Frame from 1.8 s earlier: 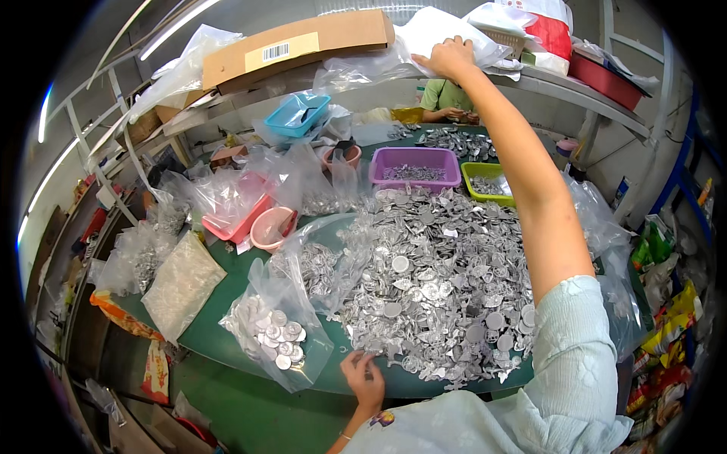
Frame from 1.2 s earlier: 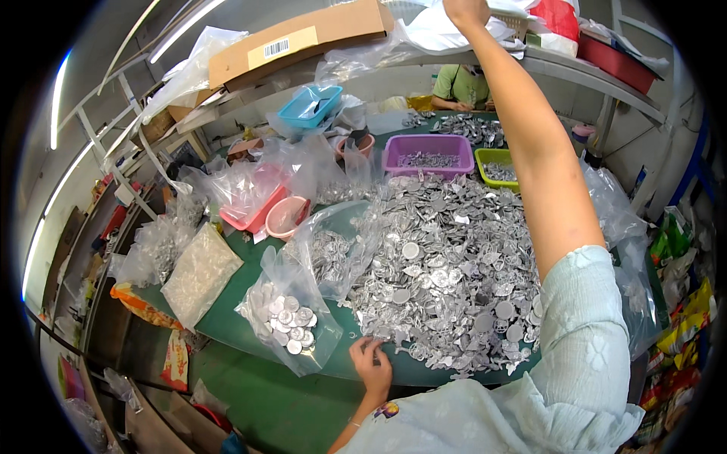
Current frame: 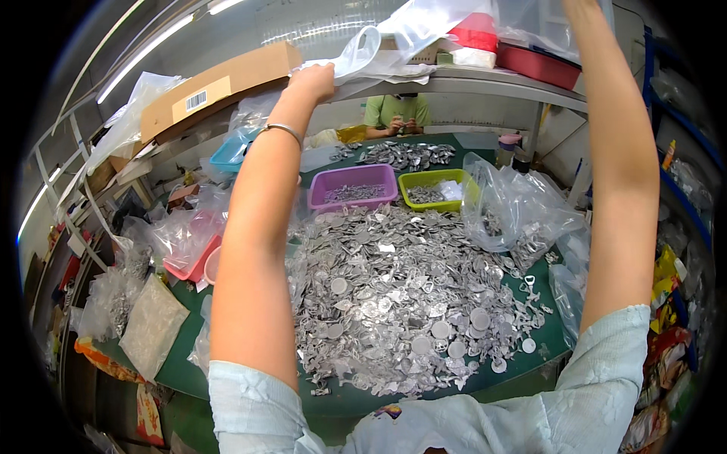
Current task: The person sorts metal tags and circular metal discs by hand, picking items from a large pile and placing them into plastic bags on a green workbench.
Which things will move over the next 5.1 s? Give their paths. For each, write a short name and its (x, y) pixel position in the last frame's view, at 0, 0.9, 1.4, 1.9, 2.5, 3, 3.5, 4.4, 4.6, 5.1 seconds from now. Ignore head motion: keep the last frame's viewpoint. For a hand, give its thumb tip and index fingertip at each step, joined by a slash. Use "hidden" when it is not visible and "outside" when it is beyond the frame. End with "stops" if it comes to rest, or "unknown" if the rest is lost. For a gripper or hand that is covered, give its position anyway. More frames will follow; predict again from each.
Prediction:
large clear plastic bag: (500, 20) (400, 280) (402, 295) (510, 335) (410, 326) (412, 302) (413, 325) (402, 276) (379, 255) (407, 209)
stack of whitish plastic bags: (350, 59) (341, 78) hidden hidden hidden hidden hidden hidden hidden hidden
left hand: (327, 86)/(329, 70) (380, 298)/(374, 274) (402, 347)/(365, 322) (376, 313)/(382, 283) (307, 339)/(286, 304) (371, 351)/(360, 347) (424, 361)/(413, 347) (350, 302)/(342, 288) (296, 266)/(295, 258) (331, 233)/(343, 207)
right hand: outside (420, 350)/(406, 328) (438, 304)/(431, 318) (553, 283)/(564, 300) (497, 262)/(495, 253) (398, 358)/(406, 315) (422, 349)/(420, 330) (453, 280)/(452, 268) (435, 291)/(440, 277) (470, 216)/(472, 207)

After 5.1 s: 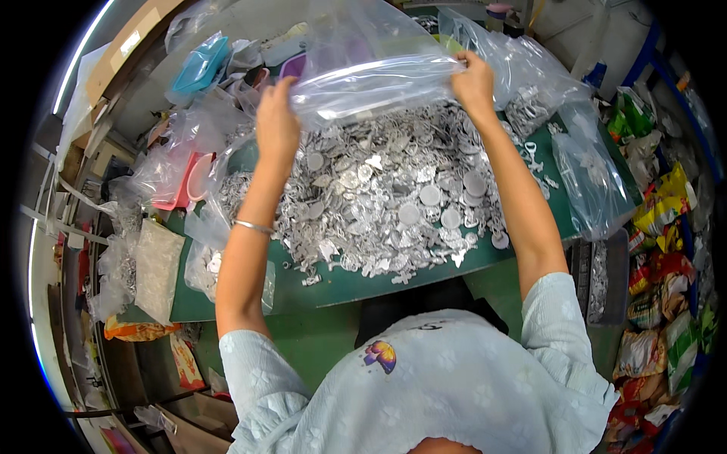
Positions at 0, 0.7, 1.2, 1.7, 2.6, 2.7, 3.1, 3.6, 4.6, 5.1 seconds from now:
large clear plastic bag: (373, 68) (363, 74) (384, 85) (383, 95) stops
handful of plain metal discs: hidden hidden hidden (431, 196) (468, 185) (469, 187) (507, 180) (475, 197) (467, 198) (398, 84)
small stack of plain metal discs: hidden hidden hidden hidden (411, 208) (423, 219) (447, 216) (446, 221) (436, 200) (388, 95)
left hand: (288, 106)/(294, 76) (301, 75)/(294, 61) (347, 60)/(334, 65) (402, 164)/(392, 133) (410, 204)/(411, 196) (423, 212)/(424, 202) (452, 232)/(451, 218) (452, 227)/(450, 215) (432, 190)/(435, 195) (371, 123)/(362, 102)
right hand: (449, 71)/(451, 62) (437, 59)/(438, 49) (385, 119)/(383, 103) (430, 198)/(433, 188) (467, 194)/(467, 170) (468, 194)/(469, 175) (508, 173)/(501, 173) (472, 207)/(477, 191) (464, 165)/(458, 183) (420, 112)/(415, 106)

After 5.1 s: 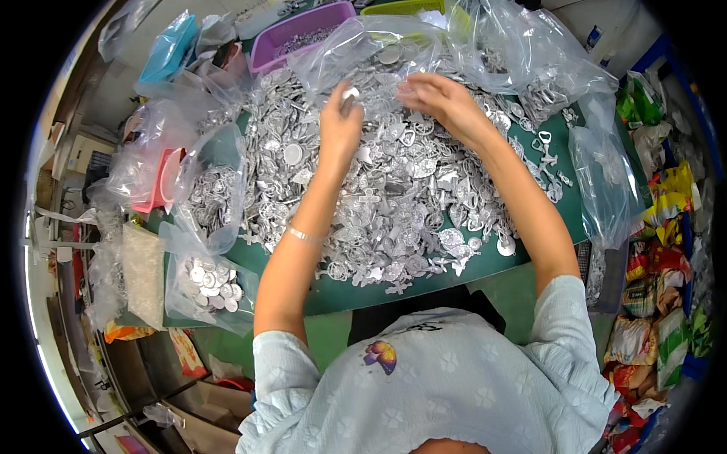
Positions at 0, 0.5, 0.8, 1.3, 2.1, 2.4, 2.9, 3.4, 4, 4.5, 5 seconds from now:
handful of shiny embossed metal discs: hidden hidden hidden (512, 223) (503, 268) (479, 293) (486, 267) (483, 263) (487, 251) hidden hidden
left hand: (359, 103)/(347, 77) (437, 218)/(450, 194) (473, 212)/(486, 194) (506, 217)/(517, 218) (499, 251)/(510, 254) (485, 272)/(494, 276) (486, 247)/(496, 244) (493, 260)/(494, 235) (488, 231)/(494, 223) (476, 234)/(479, 214) (479, 236)/(485, 223)
right hand: (421, 90)/(414, 82) (462, 225)/(460, 203) (516, 210)/(520, 190) (531, 241)/(539, 231) (512, 272)/(519, 257) (502, 263)/(512, 243) (520, 236)/(522, 233) (513, 190)/(521, 180) (529, 200)/(532, 195) (486, 183)/(502, 172) (518, 183)/(518, 177)

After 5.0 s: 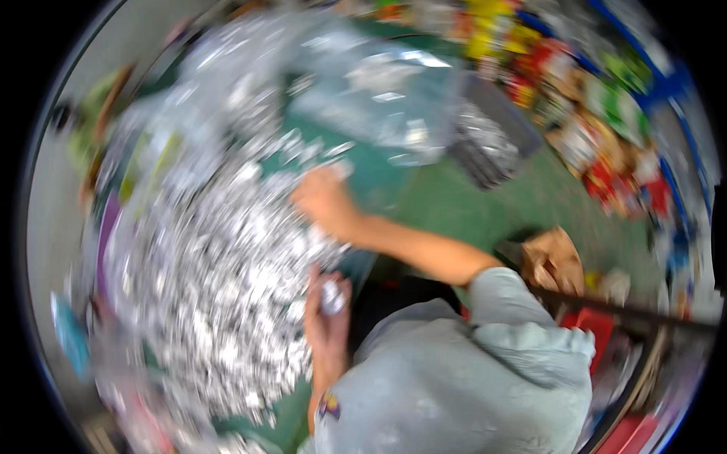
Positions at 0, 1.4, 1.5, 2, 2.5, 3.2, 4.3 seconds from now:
left hand: (315, 286)/(316, 263) (301, 299)/(300, 276) (299, 296)/(301, 273) (295, 291)/(301, 274) (304, 295)/(309, 274) (310, 294)/(310, 274) (316, 288)/(310, 273)
right hand: (304, 206)/(299, 202) (287, 235)/(286, 232) (292, 241)/(290, 236) (289, 254)/(289, 247) (287, 248)/(280, 234) (289, 250)/(281, 236) (271, 205)/(264, 197)

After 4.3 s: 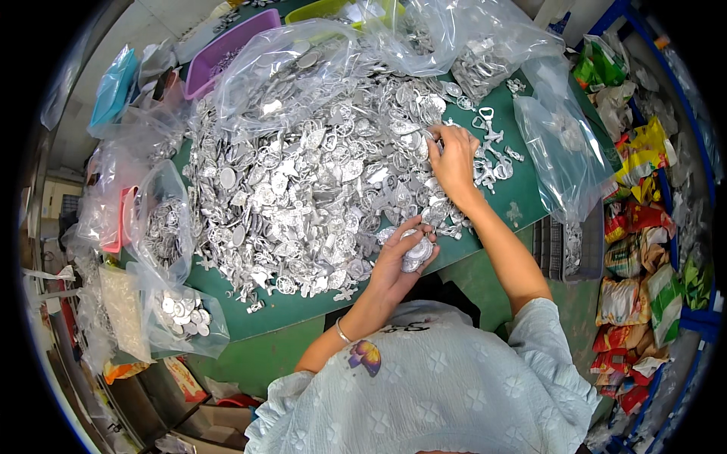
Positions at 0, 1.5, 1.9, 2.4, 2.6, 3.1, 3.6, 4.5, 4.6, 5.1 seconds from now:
handful of shiny embossed metal discs: (416, 251) (407, 240) (408, 248) (411, 223) (420, 216) (421, 216) (422, 224) (419, 212) (422, 214) (420, 218)
left hand: (421, 233)/(419, 217) (406, 226)/(405, 208) (410, 231)/(411, 216) (405, 199)/(410, 182) (411, 187)/(421, 179) (402, 191)/(422, 181) (417, 204)/(423, 187) (409, 188)/(422, 180) (416, 192)/(423, 181) (413, 193)/(424, 186)
right hand: (431, 141)/(432, 131) (454, 134)/(454, 129) (444, 115)/(447, 119) (439, 147)/(439, 149) (439, 119)/(441, 116) (445, 110)/(441, 102) (452, 99)/(448, 88) (452, 101)/(448, 95) (458, 107)/(454, 100) (450, 138)/(452, 125)

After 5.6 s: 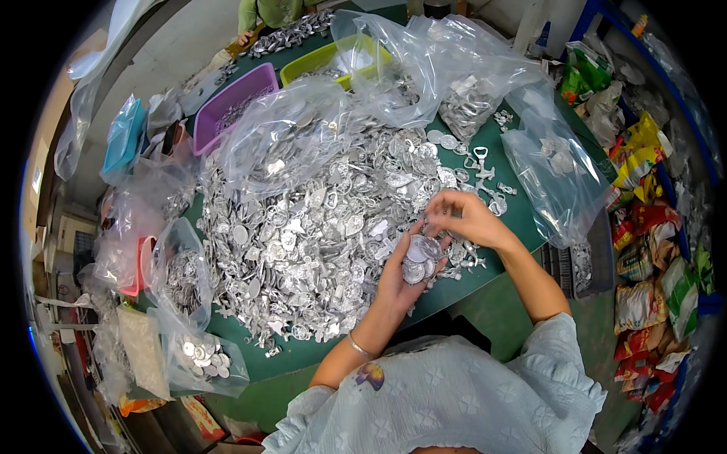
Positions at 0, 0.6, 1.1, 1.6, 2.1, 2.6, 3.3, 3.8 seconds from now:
handful of shiny embossed metal discs: (420, 259) (425, 273) (424, 272) (419, 249) (412, 256) (406, 271) (198, 354) (200, 360)
left hand: (405, 233)/(423, 222) (418, 250)/(432, 233) (421, 253)/(427, 233) (408, 224)/(419, 207) (388, 227)/(417, 212) (381, 240)/(408, 230) (181, 359)/(178, 350) (230, 347)/(214, 340)
right hand: (437, 209)/(434, 199) (452, 182)/(449, 169) (457, 137)/(454, 131) (442, 144)/(434, 130) (434, 169)/(426, 159) (425, 236)/(417, 225) (399, 279)/(403, 274) (347, 266)/(340, 256)

